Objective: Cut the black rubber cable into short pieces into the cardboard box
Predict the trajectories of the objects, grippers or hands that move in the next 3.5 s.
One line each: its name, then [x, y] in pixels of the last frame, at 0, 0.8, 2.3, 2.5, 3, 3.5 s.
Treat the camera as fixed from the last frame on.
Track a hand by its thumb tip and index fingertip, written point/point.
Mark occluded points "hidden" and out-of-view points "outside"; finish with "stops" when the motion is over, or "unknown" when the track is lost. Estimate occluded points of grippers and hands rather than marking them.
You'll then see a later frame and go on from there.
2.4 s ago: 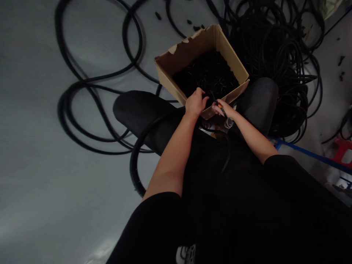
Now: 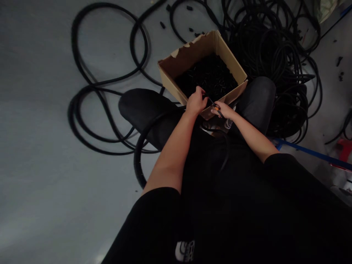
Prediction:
left hand: [206, 99]/[205, 89] [207, 101]/[206, 97] [205, 99]/[207, 92] [208, 100]/[207, 92] [211, 103]/[212, 97] [210, 101]/[211, 95]
right hand: [207, 112]/[211, 108] [208, 106]/[213, 104] [208, 102]/[215, 105] stops

